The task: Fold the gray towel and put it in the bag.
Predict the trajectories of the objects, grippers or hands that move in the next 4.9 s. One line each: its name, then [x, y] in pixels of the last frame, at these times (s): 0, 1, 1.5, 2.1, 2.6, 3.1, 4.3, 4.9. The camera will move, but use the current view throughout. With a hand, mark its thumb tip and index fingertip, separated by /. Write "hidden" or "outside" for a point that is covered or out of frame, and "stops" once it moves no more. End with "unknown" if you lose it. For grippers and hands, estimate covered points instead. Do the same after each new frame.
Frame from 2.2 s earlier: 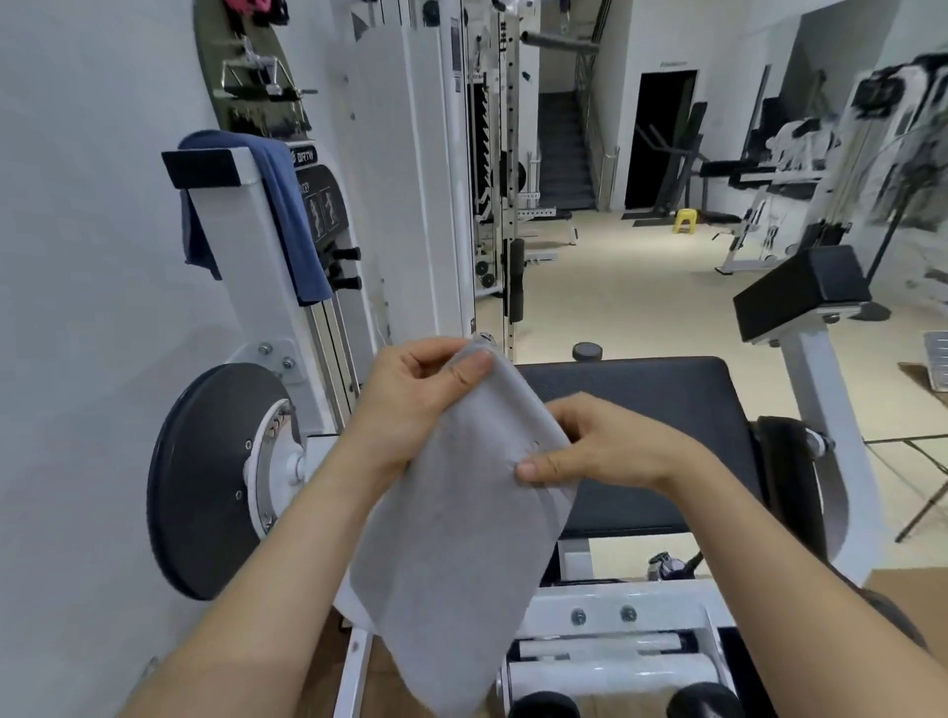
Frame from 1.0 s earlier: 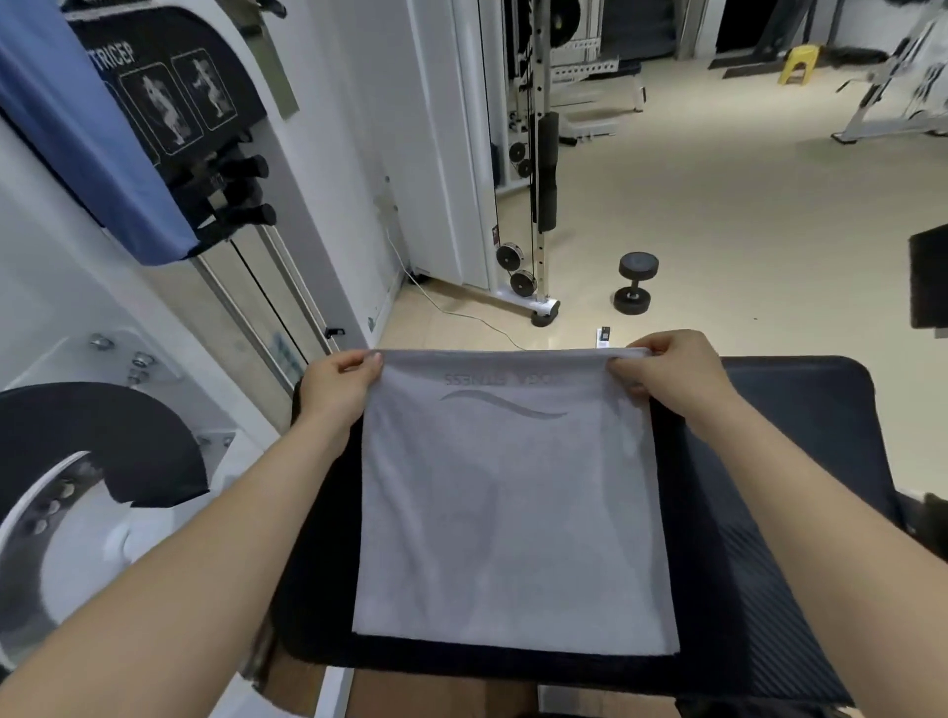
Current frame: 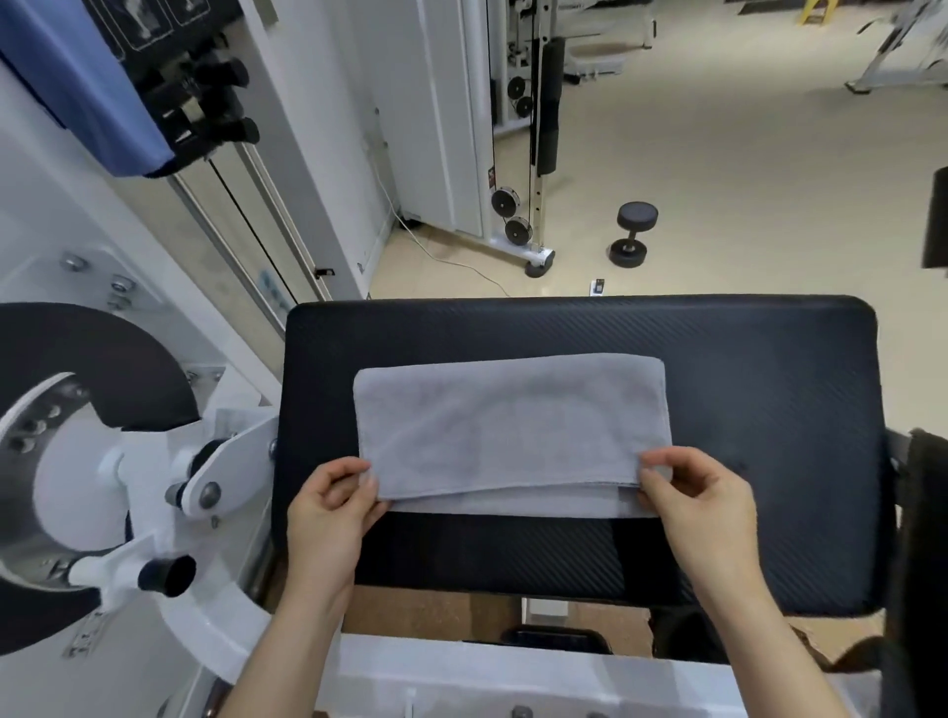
gray towel: [512, 434] [507, 447] [508, 449] [509, 446] [519, 445] [493, 440] [478, 497] [470, 459]
left hand: [373, 477]/[370, 464] [375, 483]/[384, 471] [377, 482]/[364, 434] [372, 386]/[358, 358] [395, 426]/[360, 384] [439, 541]/[439, 531] [440, 576]/[451, 586] [406, 401]/[416, 425]
right hand: [641, 470]/[636, 464] [630, 516]/[623, 501] [631, 458]/[649, 468] [632, 393]/[653, 358] [622, 378]/[634, 362] [465, 440]/[452, 394] [527, 596]/[549, 606] [509, 388]/[515, 389]

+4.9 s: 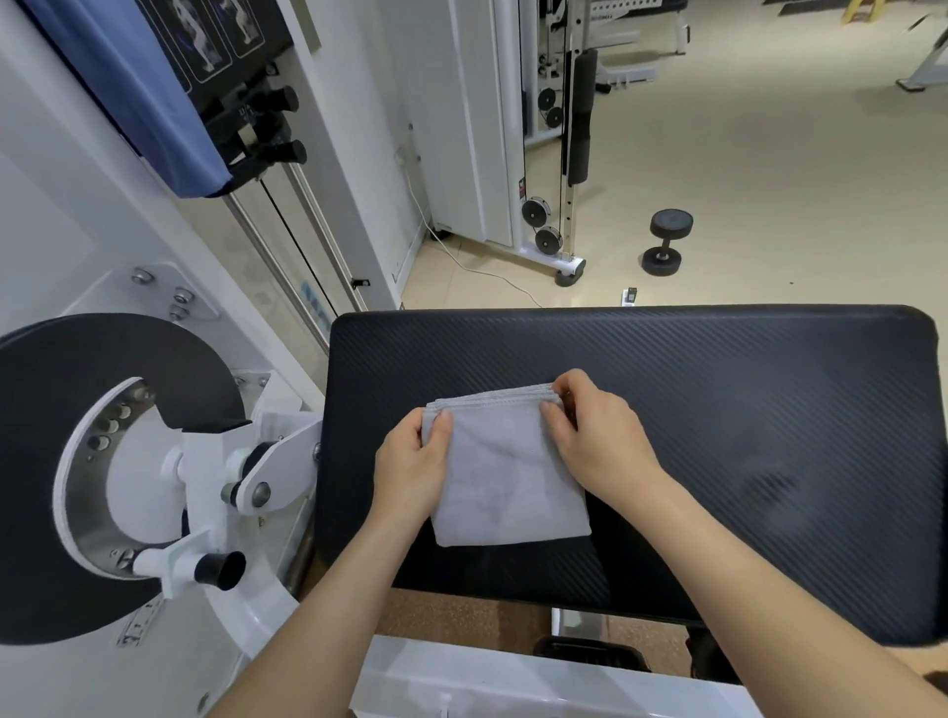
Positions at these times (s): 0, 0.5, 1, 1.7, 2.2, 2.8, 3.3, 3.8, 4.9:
gray towel: [507, 466] [507, 465] [506, 484] [502, 434] [528, 438] [537, 425] [533, 472] [530, 448] outside
left hand: [444, 408]/[454, 432] [459, 409]/[444, 393] [481, 413]/[486, 399] [465, 397]/[453, 369] [491, 478]/[498, 438] [514, 471]/[520, 453] [498, 514]/[492, 477] [495, 443]/[468, 424] outside/[492, 678]
right hand: [545, 397]/[551, 398] [552, 384]/[562, 376] [491, 428]/[499, 392] [538, 392]/[555, 388] [540, 384]/[535, 365] [568, 507]/[549, 448] [573, 490]/[555, 484] [585, 416]/[597, 396] outside

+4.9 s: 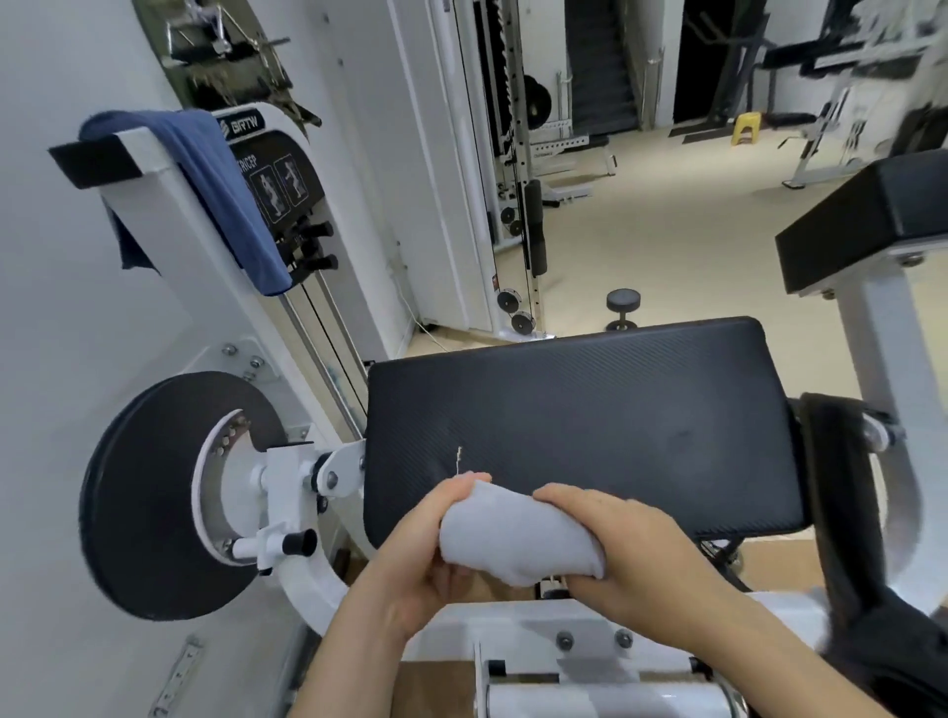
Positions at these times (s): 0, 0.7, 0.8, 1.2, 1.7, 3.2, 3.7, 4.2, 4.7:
gray towel: [518, 536] outside outside outside outside outside outside outside outside
black bag: [884, 651] [884, 651] [884, 651] [884, 651] [884, 651] outside outside outside outside
left hand: [489, 485]/[504, 494] outside outside outside outside outside outside outside outside
right hand: [564, 573]/[533, 502] outside outside outside outside outside outside outside outside

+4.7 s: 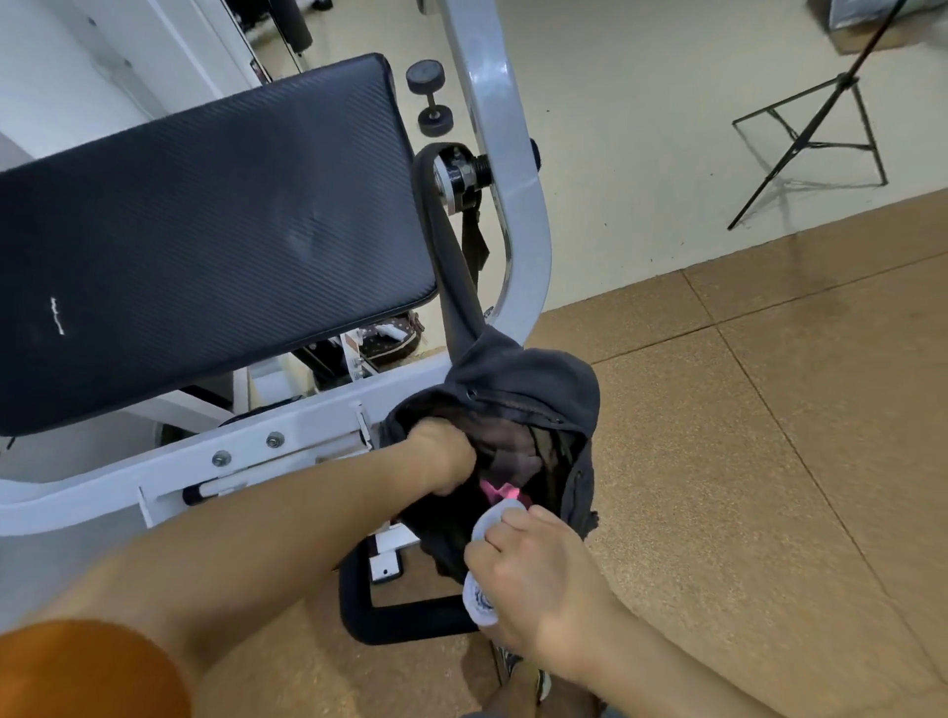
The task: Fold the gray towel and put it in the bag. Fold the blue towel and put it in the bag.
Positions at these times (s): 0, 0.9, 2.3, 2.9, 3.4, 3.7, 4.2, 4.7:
gray towel: [489, 555] [493, 489] hidden hidden hidden hidden hidden hidden
black bag: [504, 452] [520, 444] [503, 442] [480, 451] [490, 453] [499, 449] [476, 387] [476, 387]
left hand: [444, 466]/[446, 458] [432, 521]/[432, 537] [384, 463]/[382, 471] [382, 390]/[394, 372] [398, 455]/[392, 428] [411, 394]/[425, 382] [610, 47]/[636, 12] outside
right hand: [506, 639]/[497, 610] [495, 522]/[483, 455] [508, 514]/[541, 516] [564, 533]/[572, 524] [541, 520]/[517, 503] [538, 349]/[513, 345] outside outside

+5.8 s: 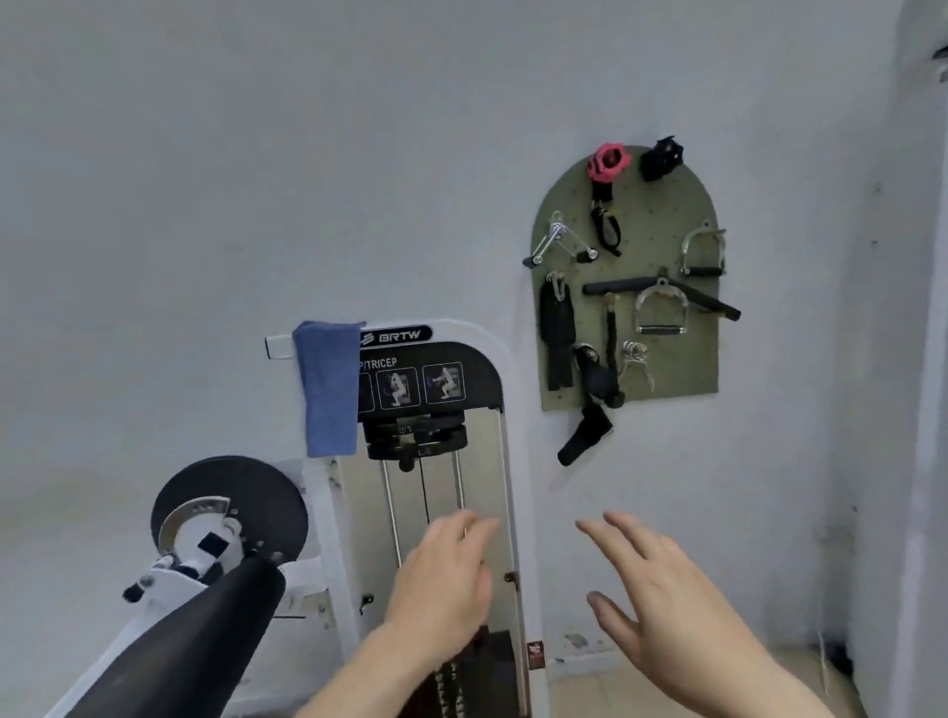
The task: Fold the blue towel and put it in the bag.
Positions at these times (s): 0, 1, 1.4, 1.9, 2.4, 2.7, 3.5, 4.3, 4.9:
blue towel: [329, 385] [327, 373] [381, 396] outside outside outside hidden hidden outside
left hand: [481, 553]/[499, 509] [370, 382]/[362, 373] [388, 413]/[396, 396] [399, 657]/[405, 674] [414, 706]/[410, 650] outside unknown
right hand: [582, 577]/[575, 499] [415, 393]/[410, 363] [417, 368]/[410, 370] [447, 603]/[428, 603] outside/[508, 701] outside unknown

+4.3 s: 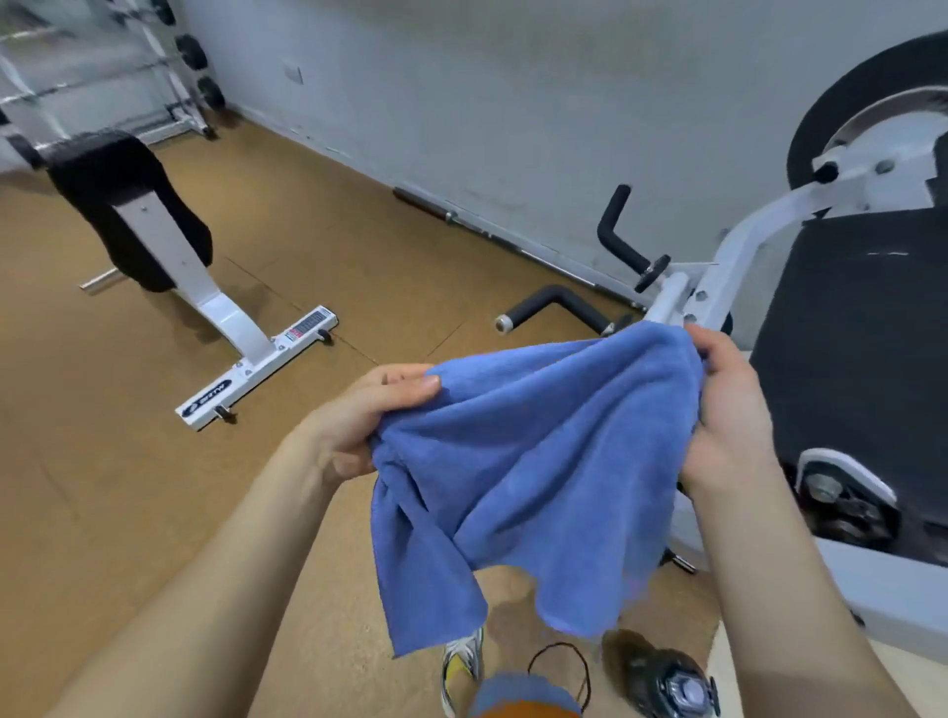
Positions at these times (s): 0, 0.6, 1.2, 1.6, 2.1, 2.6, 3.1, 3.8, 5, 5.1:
blue towel: [541, 466] [433, 150] [516, 71] [659, 98] [711, 138] [811, 199] [890, 286] [908, 269] [919, 302] [920, 301]
left hand: [451, 378]/[471, 390] [436, 87]/[460, 86] [494, 56]/[502, 74] [673, 57]/[674, 70] [744, 100]/[741, 88] [931, 112]/[930, 128] outside outside outside outside
right hand: [680, 323]/[655, 339] [468, 99]/[454, 103] [608, 2]/outside [734, 83]/[721, 66] [791, 149]/[779, 156] [907, 226]/[904, 227] outside outside [870, 394]/[844, 404] [884, 385]/[826, 403]

